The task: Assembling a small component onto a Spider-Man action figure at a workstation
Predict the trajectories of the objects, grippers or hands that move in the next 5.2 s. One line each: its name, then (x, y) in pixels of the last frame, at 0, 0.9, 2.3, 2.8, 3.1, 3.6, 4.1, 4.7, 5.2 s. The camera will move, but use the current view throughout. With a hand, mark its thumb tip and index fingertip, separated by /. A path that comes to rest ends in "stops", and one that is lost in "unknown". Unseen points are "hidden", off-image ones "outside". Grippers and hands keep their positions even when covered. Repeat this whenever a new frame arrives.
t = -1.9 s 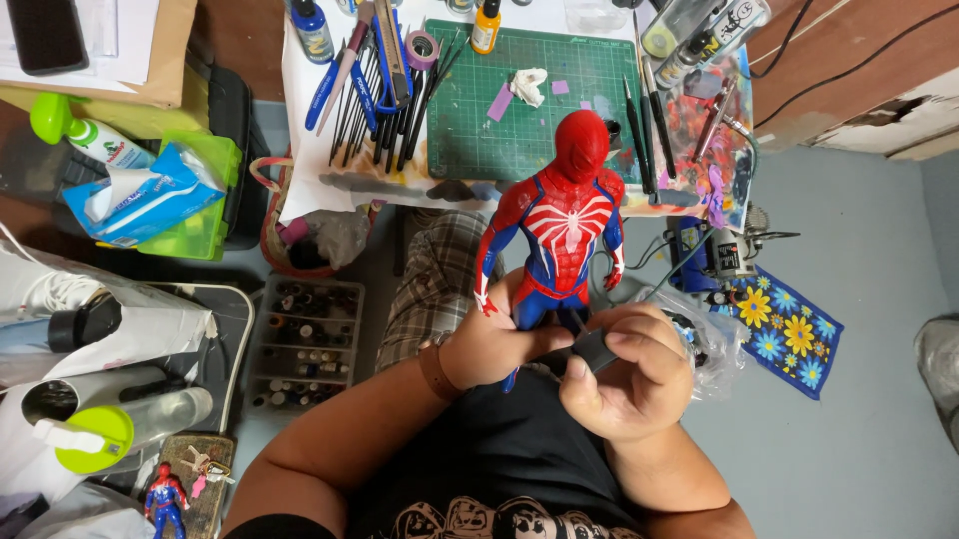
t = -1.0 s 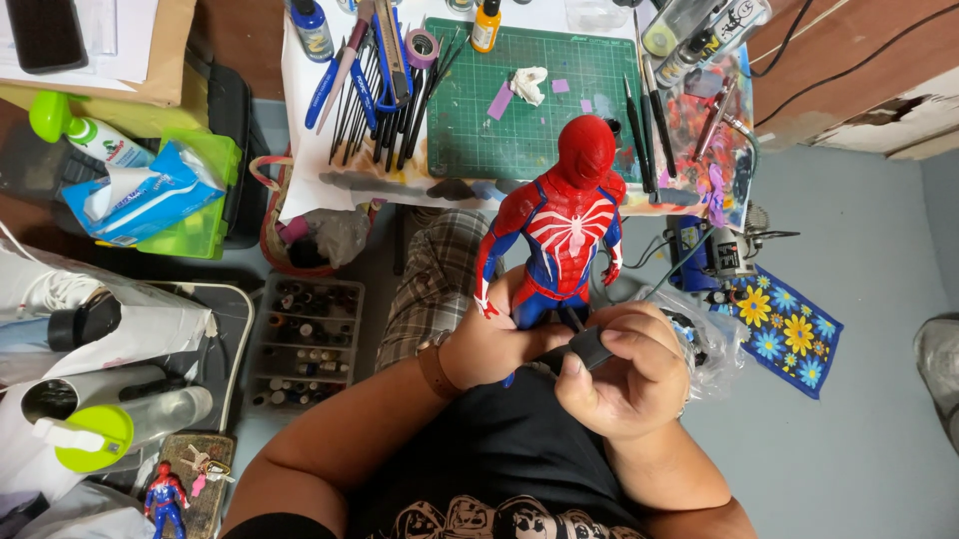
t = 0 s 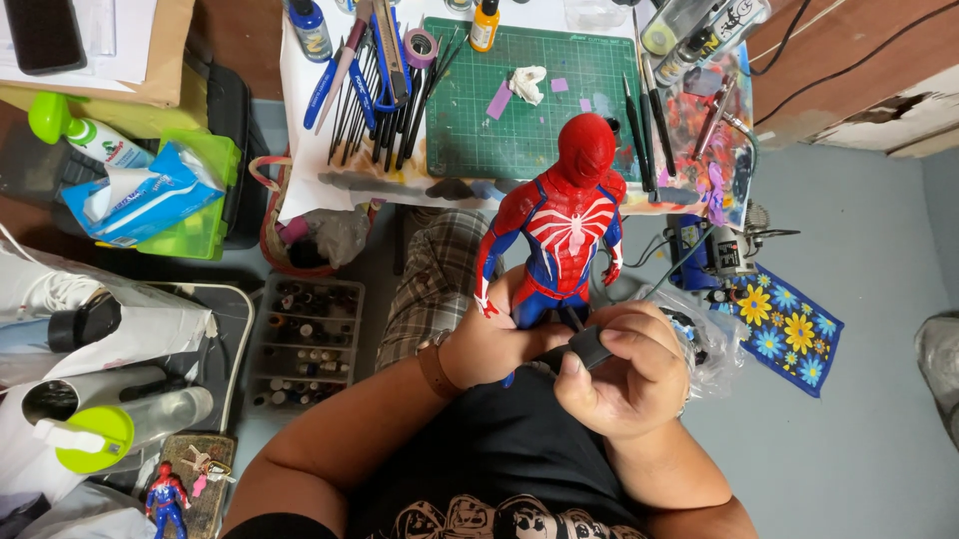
large Spider-Man action figure: (563, 256) (564, 257) (564, 256) (544, 253) stops
left hand: (585, 334)/(583, 285) (584, 335)/(580, 285) (583, 335)/(580, 285) (572, 336)/(571, 282) stops

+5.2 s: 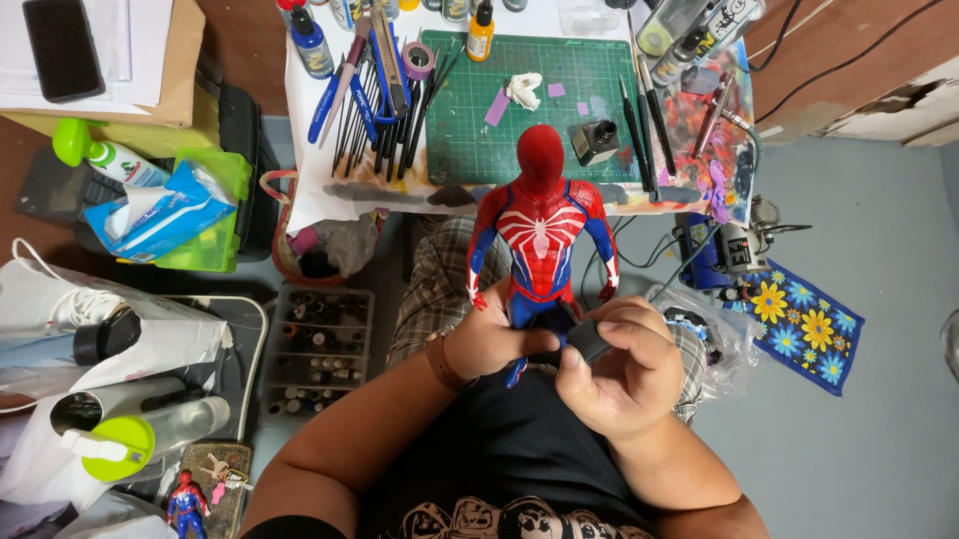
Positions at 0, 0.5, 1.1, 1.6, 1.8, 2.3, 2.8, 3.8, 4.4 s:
large Spider-Man action figure: (539, 259) (539, 254) (538, 253) (538, 254) (538, 254) (538, 255) (537, 248) (484, 216) (473, 203)
black bottle cap with applicator brush: (586, 338) (592, 335) (585, 331) (583, 330) (584, 330) (583, 331) (602, 327) (648, 120) (622, 116)
left hand: (571, 344)/(568, 287) (565, 336)/(563, 281) (562, 336)/(561, 279) (564, 337)/(562, 279) (564, 337)/(563, 280) (564, 337)/(563, 282) (560, 323)/(559, 274) (470, 267)/(476, 242) (456, 242)/(474, 222)
right hand: (566, 348)/(604, 328) (572, 345)/(608, 326) (563, 340)/(601, 323) (562, 338)/(600, 320) (563, 338)/(601, 320) (561, 340)/(600, 322) (583, 337)/(622, 319) (641, 128)/(658, 97) (609, 135)/(614, 106)

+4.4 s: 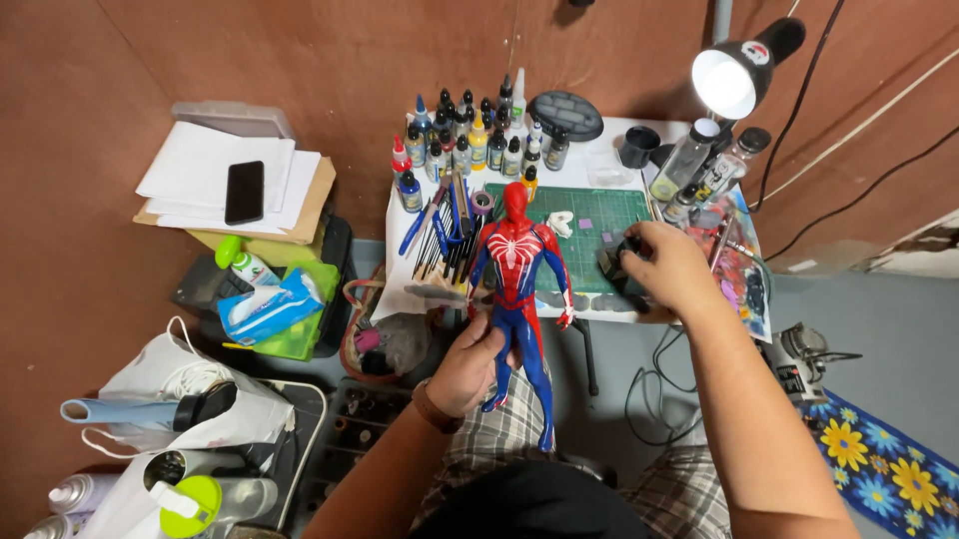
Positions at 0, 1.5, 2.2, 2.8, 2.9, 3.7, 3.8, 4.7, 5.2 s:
large Spider-Man action figure: (515, 299) (561, 306) stops
black bottle cap with applicator brush: (634, 244) (612, 366) (609, 370) (607, 370) (606, 369) (606, 371) (606, 371) (611, 371) (612, 363)
left hand: (501, 327)/(515, 314) (565, 354)/(573, 326) (572, 361)/(572, 322) stops
right hand: (624, 257)/(628, 237) (601, 376)/(631, 361) (593, 377)/(628, 361) (592, 377)/(625, 361) (592, 377)/(625, 361) (591, 377)/(625, 362) (590, 376)/(624, 361) (596, 377)/(629, 363) (600, 367)/(632, 355)

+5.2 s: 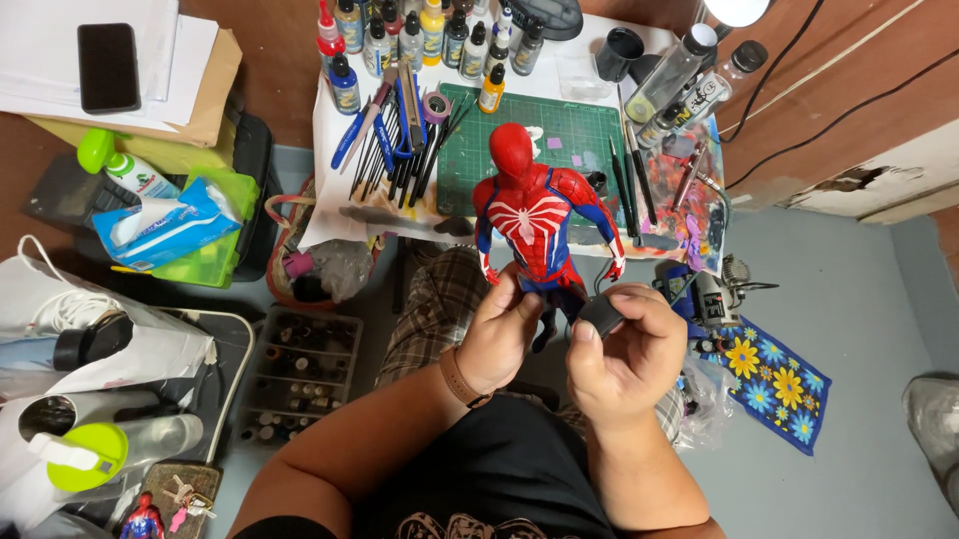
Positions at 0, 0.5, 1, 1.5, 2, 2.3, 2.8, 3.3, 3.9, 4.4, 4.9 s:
left hand: (540, 298)/(539, 254) (543, 291)/(548, 266) (545, 293)/(550, 268) (545, 293)/(551, 267) (546, 294)/(550, 271) (546, 293)/(551, 270) (549, 295)/(553, 268) (538, 297)/(542, 262) stops

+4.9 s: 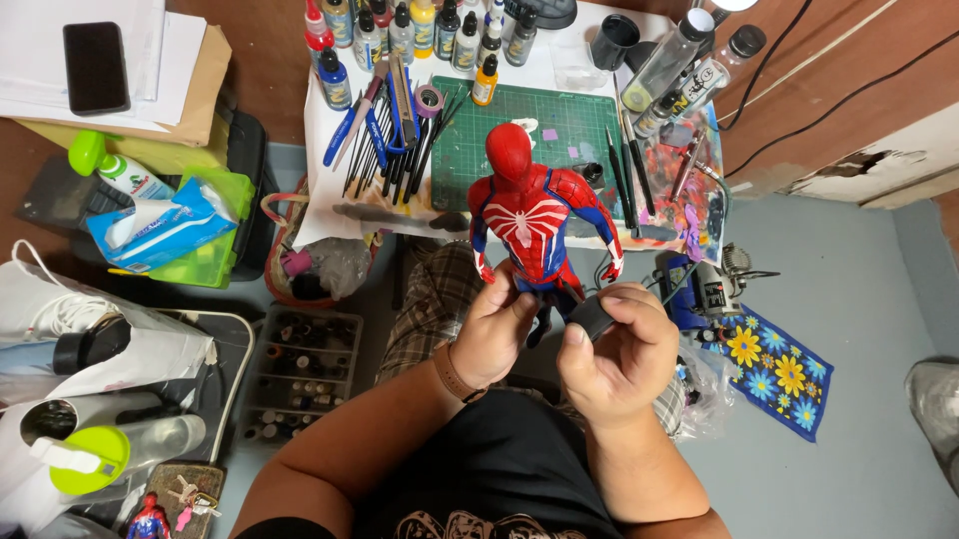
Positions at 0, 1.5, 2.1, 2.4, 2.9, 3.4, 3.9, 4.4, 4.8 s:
large Spider-Man action figure: (533, 243) (540, 237) (541, 237) (540, 237) (541, 238) (538, 239) (535, 248) (536, 244) (484, 225)
black bottle cap with applicator brush: (590, 317) (584, 318) (584, 316) (585, 318) (586, 318) (592, 321) (584, 328) (600, 330) (642, 168)
left hand: (537, 297)/(539, 256) (531, 289)/(535, 248) (534, 290)/(539, 250) (534, 290)/(538, 251) (535, 292)/(540, 251) (532, 287)/(537, 247) (532, 294)/(540, 258) (527, 285)/(535, 246) (467, 257)/(475, 228)
right hand: (572, 324)/(611, 307) (564, 325)/(604, 308) (564, 324)/(605, 307) (567, 325)/(606, 308) (565, 325)/(605, 308) (576, 329)/(616, 314) (567, 332)/(607, 317) (575, 338)/(619, 322) (636, 174)/(654, 151)

